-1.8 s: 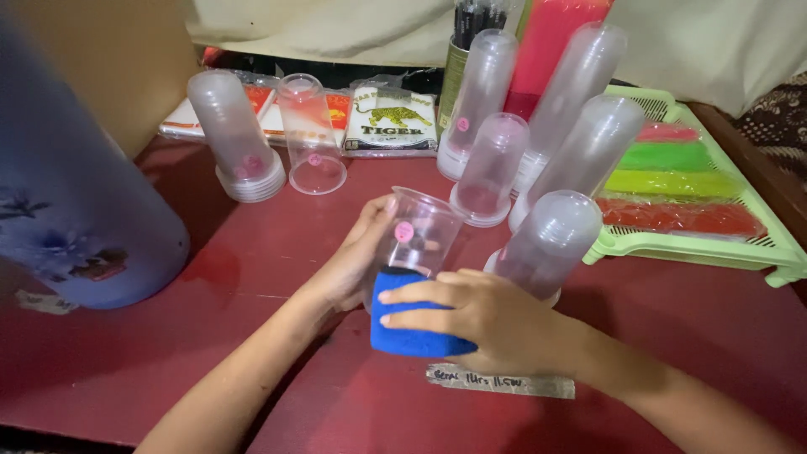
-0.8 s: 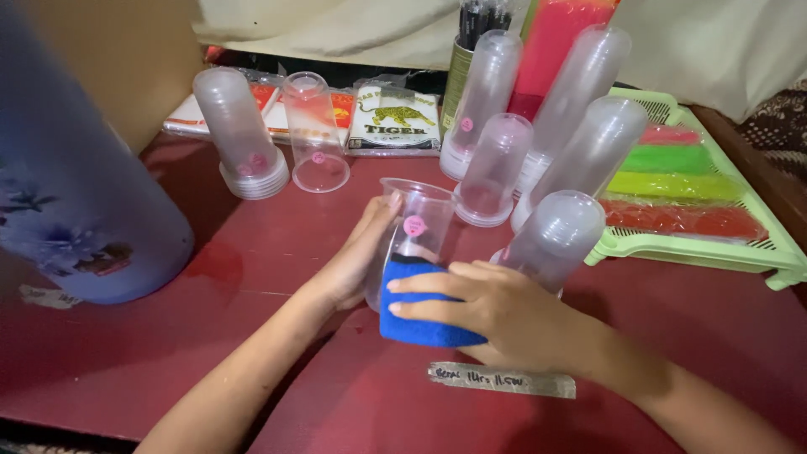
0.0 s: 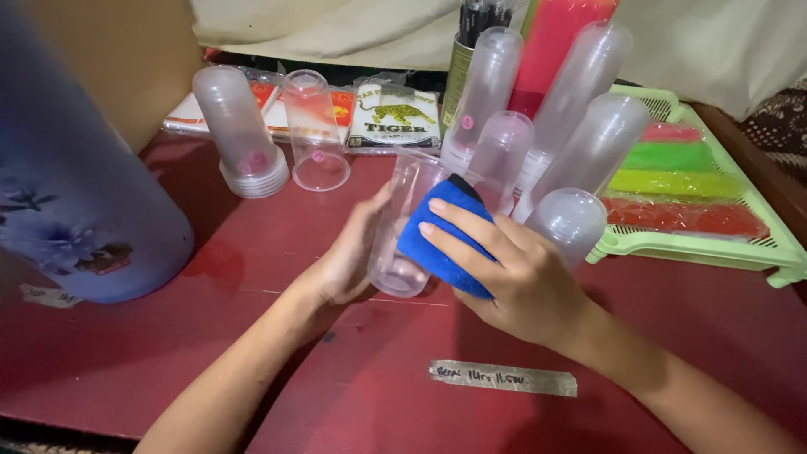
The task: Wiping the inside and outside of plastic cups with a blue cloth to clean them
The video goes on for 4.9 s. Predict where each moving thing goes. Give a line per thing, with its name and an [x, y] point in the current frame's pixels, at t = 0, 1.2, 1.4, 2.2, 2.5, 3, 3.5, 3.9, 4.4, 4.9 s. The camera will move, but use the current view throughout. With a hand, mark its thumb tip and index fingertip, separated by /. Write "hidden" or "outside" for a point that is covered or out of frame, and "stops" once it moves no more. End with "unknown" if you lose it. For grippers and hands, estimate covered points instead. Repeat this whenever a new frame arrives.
blue cloth: [448, 237] [456, 240] [451, 242] [449, 250] [446, 251] [445, 249] [509, 277] [432, 263] [433, 263] [430, 272]
clear plastic cup with pink sticker: [409, 227] [404, 237] [399, 236] [396, 239] [401, 240] [402, 235] [395, 206] [400, 218] [408, 211] [412, 212]
left hand: [393, 191]/[423, 170] [401, 212]/[428, 182] [391, 206]/[435, 197] [402, 212]/[424, 187] [389, 196]/[433, 191] [402, 214]/[411, 174] [370, 177]/[389, 162] [369, 183]/[398, 160] [385, 189]/[412, 180] [374, 180]/[422, 196]
right hand: [449, 267]/[426, 231] [452, 272]/[431, 241] [453, 271]/[426, 242] [446, 282]/[419, 254] [444, 279]/[418, 255] [445, 279]/[417, 252] [496, 234]/[463, 218] [434, 292]/[409, 266] [437, 297]/[409, 272] [441, 294]/[407, 280]

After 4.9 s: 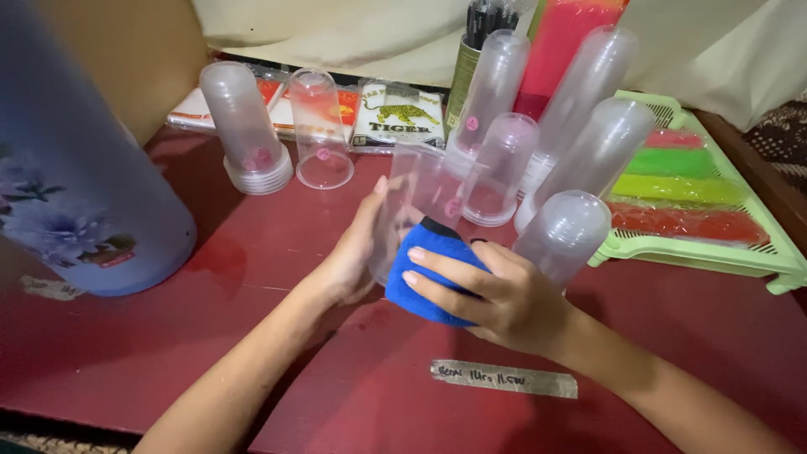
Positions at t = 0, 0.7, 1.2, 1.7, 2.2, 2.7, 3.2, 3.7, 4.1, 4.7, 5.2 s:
blue cloth: [434, 272] [435, 269] [435, 271] [432, 273] [434, 269] [432, 270] [428, 273] [448, 249] [469, 240] [438, 273] [432, 289]
clear plastic cup with pink sticker: [416, 212] [412, 203] [408, 209] [412, 208] [422, 205] [417, 208] [415, 208] [391, 189] [383, 202] [379, 194] [378, 204]
left hand: [379, 180]/[425, 196] [375, 178]/[414, 190] [401, 203]/[413, 181] [404, 202]/[405, 180] [408, 201]/[423, 178] [396, 188]/[412, 187] [399, 192]/[399, 184] [373, 166]/[401, 169] [381, 180]/[361, 168] [342, 160]/[367, 180] [349, 165]/[382, 188]
right hand: [444, 295]/[411, 280] [440, 288]/[413, 276] [442, 291]/[412, 278] [441, 289]/[412, 282] [441, 273]/[413, 276] [438, 272]/[410, 277] [434, 280]/[405, 279] [451, 290]/[434, 255] [457, 271]/[479, 222] [447, 293]/[431, 271] [442, 314]/[409, 272]

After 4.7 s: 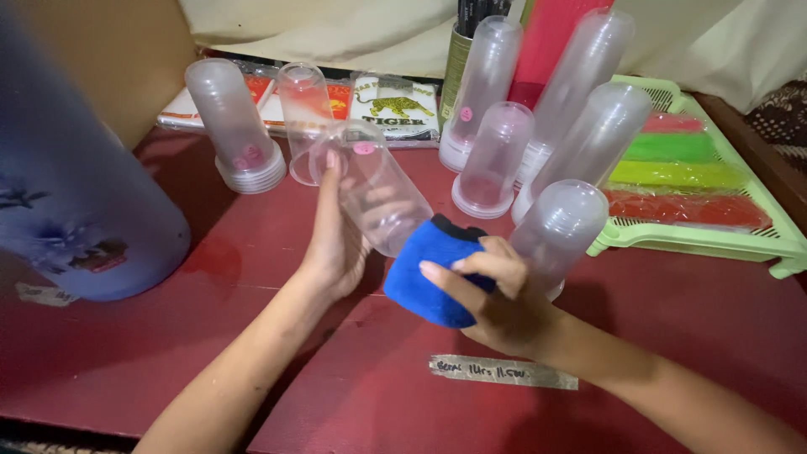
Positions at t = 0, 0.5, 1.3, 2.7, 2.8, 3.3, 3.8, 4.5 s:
blue cloth: [435, 271] [428, 288] [435, 280] [460, 239] [467, 240] [464, 242] [471, 237] [472, 235]
clear plastic cup with pink sticker: [373, 192] [373, 202] [359, 194] [410, 248] [406, 251] [403, 242] [411, 249] [405, 242]
left hand: [332, 158]/[361, 177] [340, 162]/[377, 185] [328, 154]/[353, 173] [422, 233]/[422, 184] [405, 216]/[421, 191] [422, 231]/[402, 177] [430, 237]/[411, 168] [402, 216]/[412, 171]
right hand: [445, 291]/[427, 269] [440, 313]/[404, 272] [431, 315]/[414, 264] [460, 243]/[457, 193] [468, 235]/[465, 188] [471, 243]/[467, 190] [480, 234]/[477, 181] [480, 231]/[477, 176]

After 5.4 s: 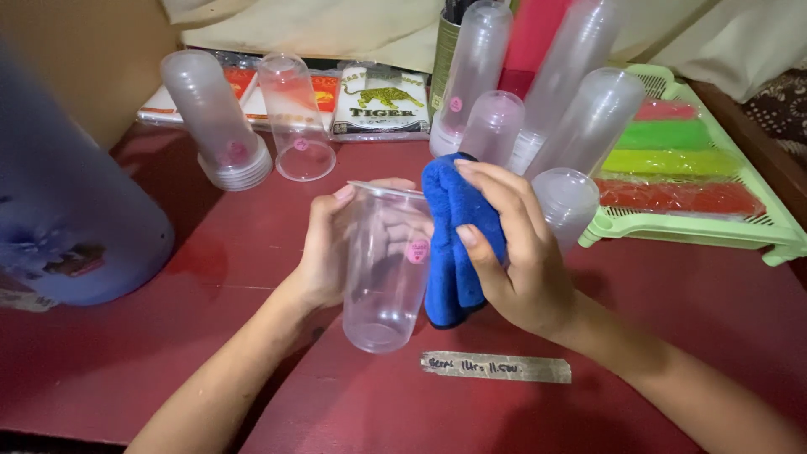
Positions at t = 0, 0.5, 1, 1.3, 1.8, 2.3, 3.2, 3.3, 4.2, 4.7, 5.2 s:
blue cloth: [459, 237] [459, 241] [425, 288] [394, 334] [398, 342] stops
clear plastic cup with pink sticker: [387, 265] [382, 262] [334, 198] [316, 180] [348, 179] [336, 139] [185, 45] [188, 36] [203, 102] [206, 109] [211, 102]
left hand: [346, 185]/[415, 182] [350, 176]/[417, 191] [272, 151]/[338, 162] [239, 149]/[318, 144] [271, 151]/[292, 157] [328, 209]/[241, 139] [207, 144]/[112, 115] [231, 146]/[147, 117] [253, 162]/[213, 164] [249, 163]/[209, 166] [262, 164]/[188, 121]
right hand: [470, 225]/[465, 170] [454, 234]/[457, 171] [428, 309]/[403, 263] [412, 365]/[357, 328] [405, 276]/[423, 238] [402, 97]/[396, 93] outside outside [186, 102]/[175, 46] [191, 112]/[180, 59] [298, 313]/[276, 227]

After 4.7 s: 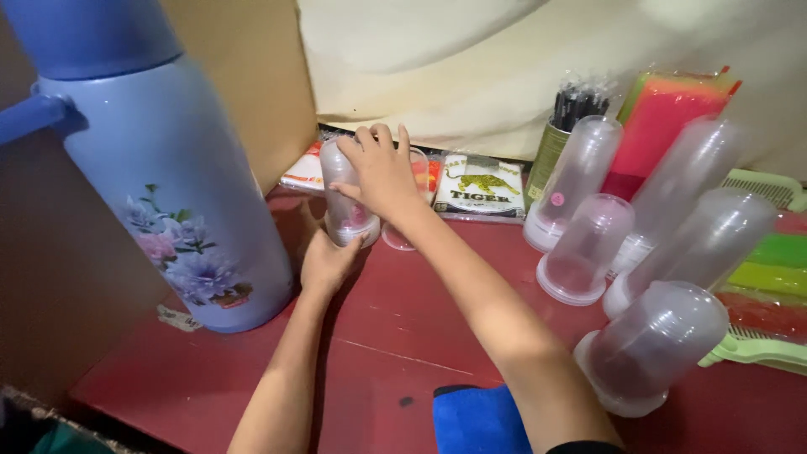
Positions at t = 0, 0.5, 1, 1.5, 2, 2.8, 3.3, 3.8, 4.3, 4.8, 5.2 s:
blue cloth: [479, 421] [479, 421] [479, 421] [479, 421] [479, 421] [479, 421] [479, 421] outside [680, 434] [630, 431] [606, 439]
clear plastic cup with pink sticker: hidden hidden [665, 324] [695, 339] [709, 343] [726, 395] [655, 353] [507, 311] [561, 405] [554, 414] [553, 398]
stack of clear plastic cups: [652, 347] [652, 347] [652, 347] [673, 347] [678, 349] [641, 327] stops
left hand: [372, 231]/[338, 229] [381, 233]/[334, 194] [600, 380]/[596, 293] [638, 415]/[637, 310] [637, 407]/[625, 309] outside/[593, 316] [603, 368]/[565, 265] [484, 246]/[529, 255] [571, 317]/[616, 364] [583, 331]/[609, 373] [552, 316]/[583, 339]
right hand: [338, 187]/[343, 149] [413, 378]/[408, 297] outside/[654, 445] [657, 381]/[683, 349] [689, 353]/[688, 332] [709, 441]/[727, 381] outside/[654, 380] outside outside/[717, 453] outside/[614, 432] outside/[598, 453]

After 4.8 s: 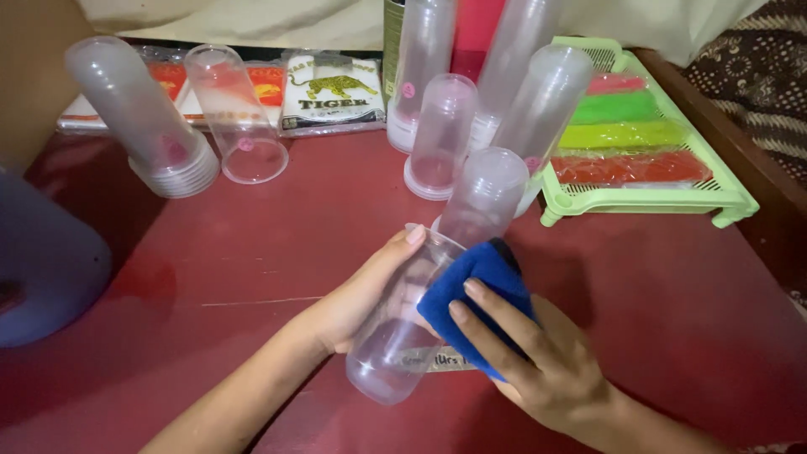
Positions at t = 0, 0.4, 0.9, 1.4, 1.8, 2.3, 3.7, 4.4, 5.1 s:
blue cloth: [477, 306] [459, 319] [439, 392] [454, 325] [454, 344] [438, 384] [440, 346] [451, 332] [446, 340]
clear plastic cup with pink sticker: [406, 315] [410, 299] [409, 295] [415, 304] [418, 304] [410, 308] [406, 295] [410, 298] [413, 303]
left hand: [421, 227]/[453, 260] [394, 219]/[431, 234] [393, 216]/[450, 231] [415, 232]/[449, 239] [403, 239]/[450, 243] [427, 253]/[448, 256] [416, 241]/[436, 245] [406, 229]/[451, 267] [418, 240]/[447, 263]
right hand: [464, 335]/[456, 314] [482, 353]/[446, 337] [458, 406]/[419, 417] [483, 348]/[436, 347] [469, 360]/[429, 367] [470, 391]/[414, 409] [464, 368]/[417, 368] [463, 361]/[430, 351] [478, 355]/[425, 353]

